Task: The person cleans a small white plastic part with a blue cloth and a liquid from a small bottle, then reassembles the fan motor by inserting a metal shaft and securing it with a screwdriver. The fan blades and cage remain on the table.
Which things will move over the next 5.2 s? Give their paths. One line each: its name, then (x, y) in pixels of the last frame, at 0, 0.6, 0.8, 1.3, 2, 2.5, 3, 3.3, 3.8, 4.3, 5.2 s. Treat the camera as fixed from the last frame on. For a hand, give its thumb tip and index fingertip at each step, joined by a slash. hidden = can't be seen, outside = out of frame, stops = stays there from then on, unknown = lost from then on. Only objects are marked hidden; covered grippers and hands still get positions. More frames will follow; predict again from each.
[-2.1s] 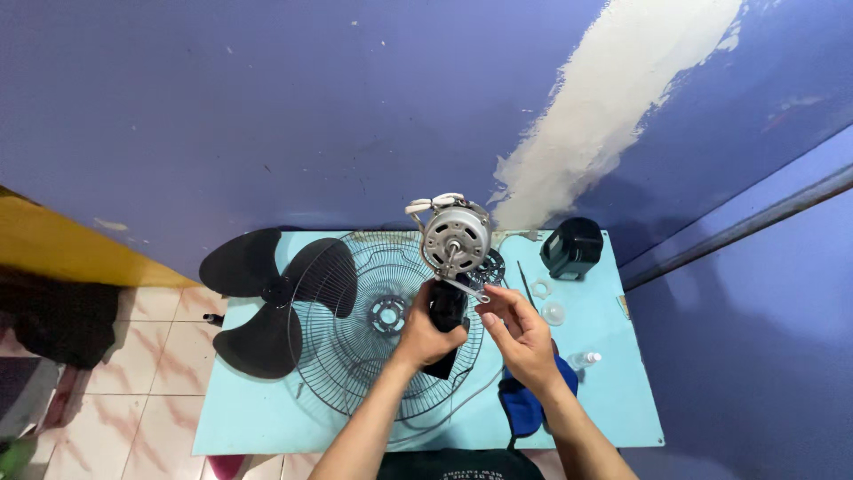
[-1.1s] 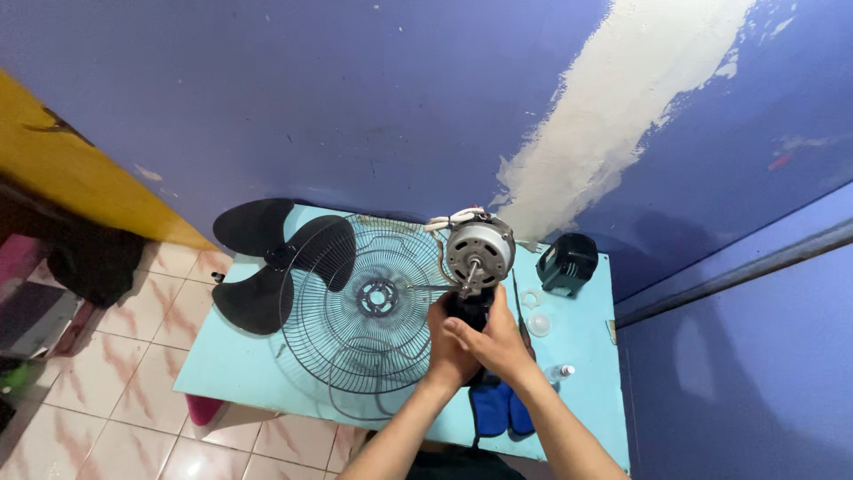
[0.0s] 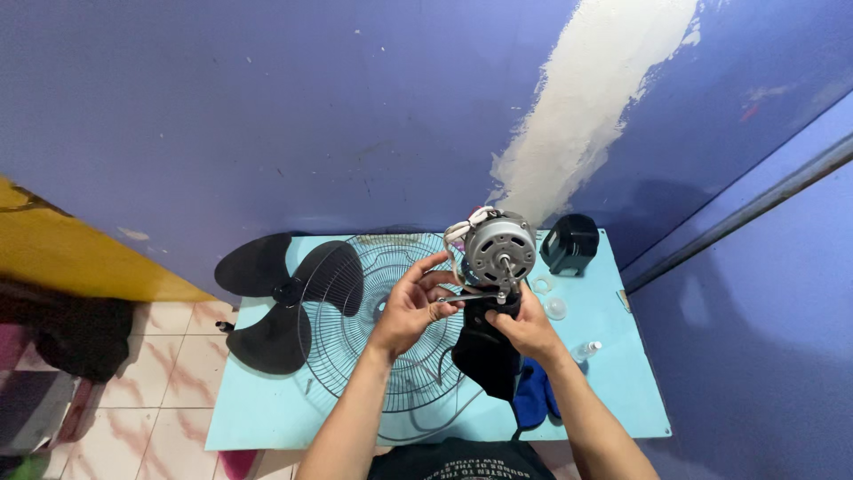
fan motor with black base: (498, 269) (500, 264) (503, 263) (491, 269) (483, 282) (497, 288) (509, 281) (507, 282) (499, 281) (505, 270) (500, 264)
left hand: (452, 308)/(448, 257) (452, 297)/(447, 282) (453, 282)/(445, 282) (484, 309)/(453, 269) (492, 324)/(467, 288) (510, 333)/(466, 285) (476, 305)/(454, 273) (456, 284)/(451, 267) (454, 268)/(454, 265) (440, 266)/(447, 264) (498, 343)/(484, 316)
right hand: (490, 316)/(488, 282) (494, 315)/(488, 278) (495, 315)/(487, 281) (473, 307)/(482, 274) (475, 335)/(484, 284) (490, 341)/(499, 290) (489, 332)/(501, 286) (483, 330)/(500, 281) (479, 326)/(492, 282) (485, 318)/(491, 278) (478, 315)/(499, 271)

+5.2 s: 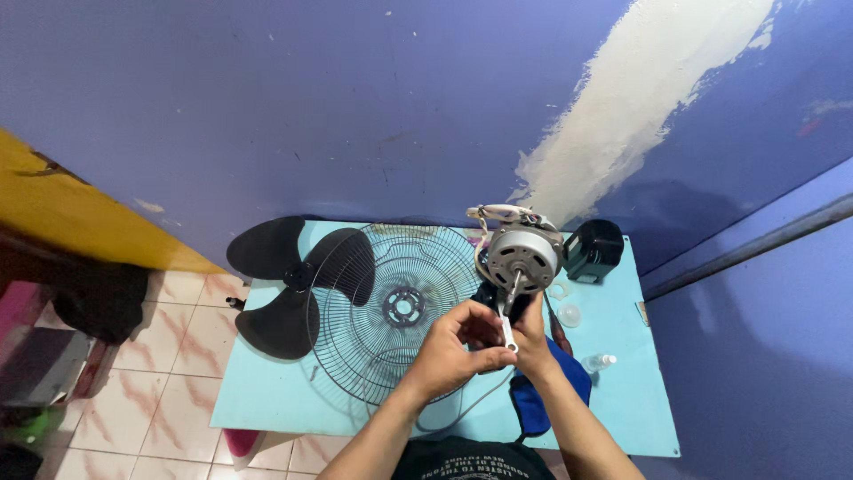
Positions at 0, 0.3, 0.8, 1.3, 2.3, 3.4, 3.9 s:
fan motor with black base: (518, 273) (516, 275) (526, 274) (521, 287) (523, 292) (532, 290) (536, 270)
left hand: (512, 358)/(499, 327) (538, 361)/(495, 328) (468, 316)/(467, 308) (469, 278)/(468, 264) (475, 293)/(481, 280) (458, 261)/(489, 251) (476, 326)/(503, 290)
right hand: (490, 322)/(516, 279) (488, 318)/(514, 283) (502, 321)/(514, 285) (505, 340)/(513, 290) (511, 347)/(509, 299) (548, 351)/(519, 297) (543, 331)/(528, 270)

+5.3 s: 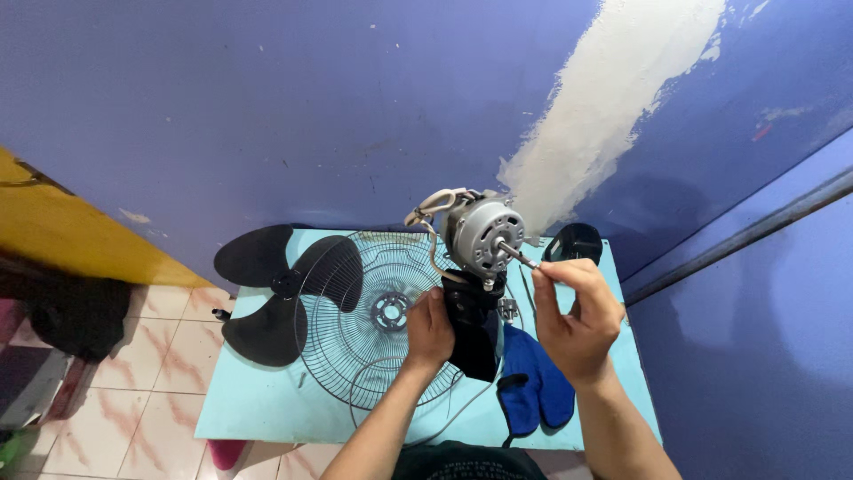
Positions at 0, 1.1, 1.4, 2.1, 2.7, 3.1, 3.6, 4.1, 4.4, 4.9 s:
fan motor with black base: (480, 253) (468, 244) (466, 235) (472, 249) (476, 253) (467, 258) (490, 278) (492, 281) (490, 285) (495, 288)
left hand: (434, 288)/(447, 307) (453, 290)/(438, 292) (452, 288)/(437, 290) (452, 295)/(442, 297) (451, 298)/(438, 295) (448, 305)/(435, 304) (458, 324)/(452, 324) (481, 334)/(475, 331) (482, 342)/(478, 322) (419, 282)/(424, 269)
right hand: (535, 269)/(547, 265) (558, 231)/(548, 220) (542, 240)/(536, 225) (555, 222)/(546, 216) (564, 232)/(547, 227) (533, 276)/(528, 256) (537, 335)/(541, 303) (477, 330)/(513, 293) (474, 315)/(501, 289) (494, 319)/(501, 295)

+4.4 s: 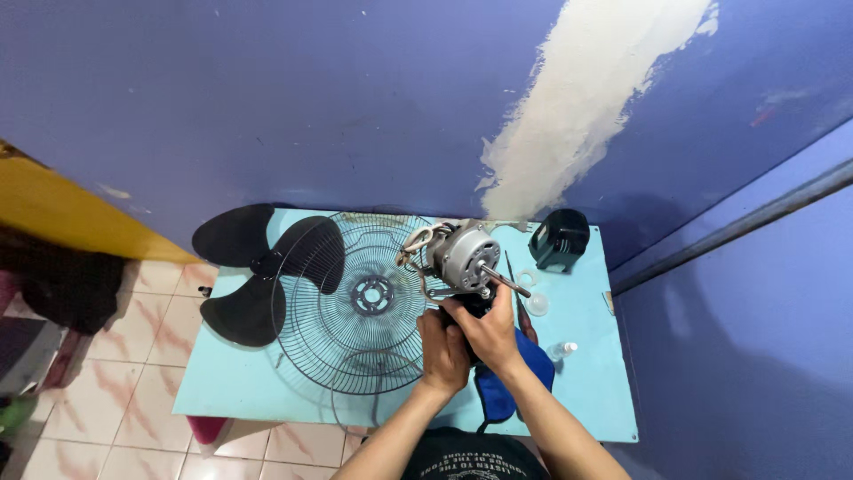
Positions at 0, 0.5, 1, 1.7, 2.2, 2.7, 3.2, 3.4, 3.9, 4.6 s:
fan motor with black base: (467, 271) (474, 274) (473, 293) (471, 303) (468, 316) (475, 301) (475, 294) (478, 283) (477, 276) (428, 279)
left hand: (456, 329)/(454, 308) (393, 268)/(399, 254) (423, 274)/(437, 248) (437, 315)/(434, 293) (442, 319)/(440, 300) (435, 293)/(437, 274) (412, 283)/(401, 258) (430, 321)/(444, 309) (440, 292)/(452, 299) (397, 291)/(412, 299)
right hand: (448, 302)/(478, 275) (471, 305)/(480, 281) (485, 328)/(475, 296) (473, 330)/(472, 309) (477, 340)/(464, 318) (499, 338)/(477, 305) (473, 345)/(477, 306) (470, 330)/(486, 297) (475, 322)/(488, 290) (512, 317)/(509, 302)

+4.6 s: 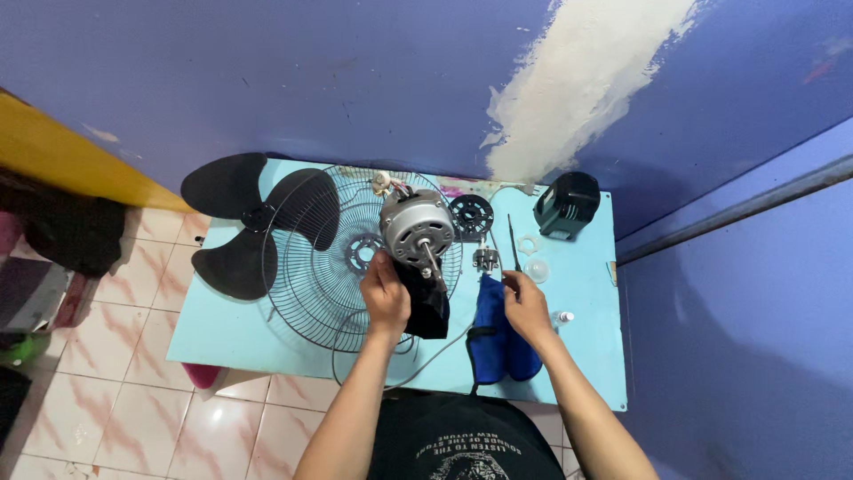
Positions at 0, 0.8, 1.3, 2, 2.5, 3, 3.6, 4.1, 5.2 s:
fan motor with black base: (417, 244) (414, 247) (421, 240) (411, 236) (399, 254) (393, 248) (369, 241) (359, 240) (360, 232)
blue cloth: (501, 336) (501, 336) (501, 336) (501, 336) (503, 358) (534, 364) (538, 350) stops
small metal gearbox: (486, 259) (486, 259) (486, 259) (486, 259) (486, 259) (486, 259) (485, 249) (504, 249) (499, 268)
left hand: (383, 255)/(400, 264) (376, 254)/(400, 260) (382, 246)/(407, 250) (381, 243)/(404, 242) (368, 259)/(388, 263) (360, 252)/(380, 253) (332, 245)/(357, 249) (324, 246)/(347, 248) (322, 236)/(347, 238)
right hand: (508, 287)/(506, 272) (492, 290)/(490, 283) (493, 292)/(491, 283) (489, 299)/(489, 292) (509, 315)/(508, 303) (504, 339)/(500, 325) (482, 264)/(502, 240) (503, 253)/(515, 236) (458, 273)/(452, 269)

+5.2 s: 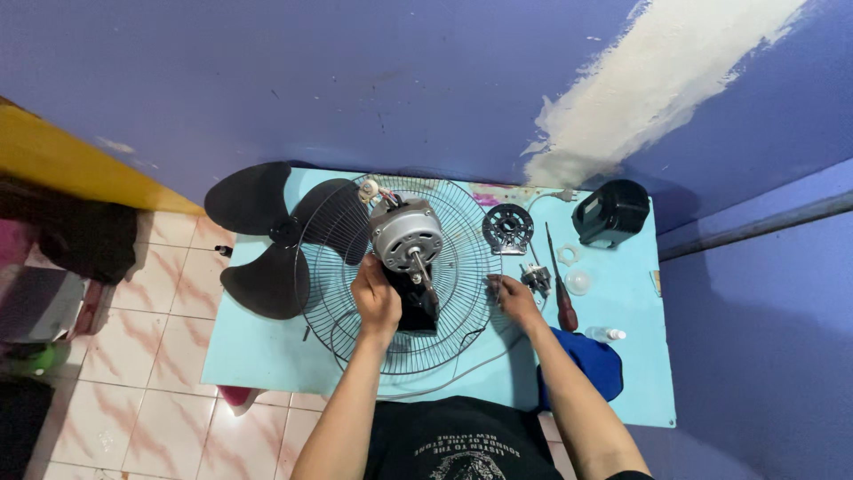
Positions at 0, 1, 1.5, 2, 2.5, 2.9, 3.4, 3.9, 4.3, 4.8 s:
fan motor with black base: (407, 251) (408, 243) (412, 245) (421, 238) (431, 235) (440, 231) (455, 230) (463, 235) stops
round wire fan cage: (395, 275) (399, 263) (402, 263) (403, 260) (407, 271) (403, 290) stops
left hand: (369, 258)/(391, 257) (368, 250)/(391, 259) (373, 249)/(396, 258) (382, 245)/(404, 257) (397, 245)/(409, 253) (406, 247)/(413, 259) (420, 248)/(433, 259) (425, 254)/(437, 267) stops
right hand: (493, 283)/(485, 277) (469, 261)/(456, 258) (464, 258)/(460, 258) (500, 248)/(486, 252) (517, 260)/(516, 260) (522, 261)/(526, 264) (491, 297)/(494, 284) (492, 303)/(493, 289) (497, 304)/(492, 291) (499, 303)/(495, 294)

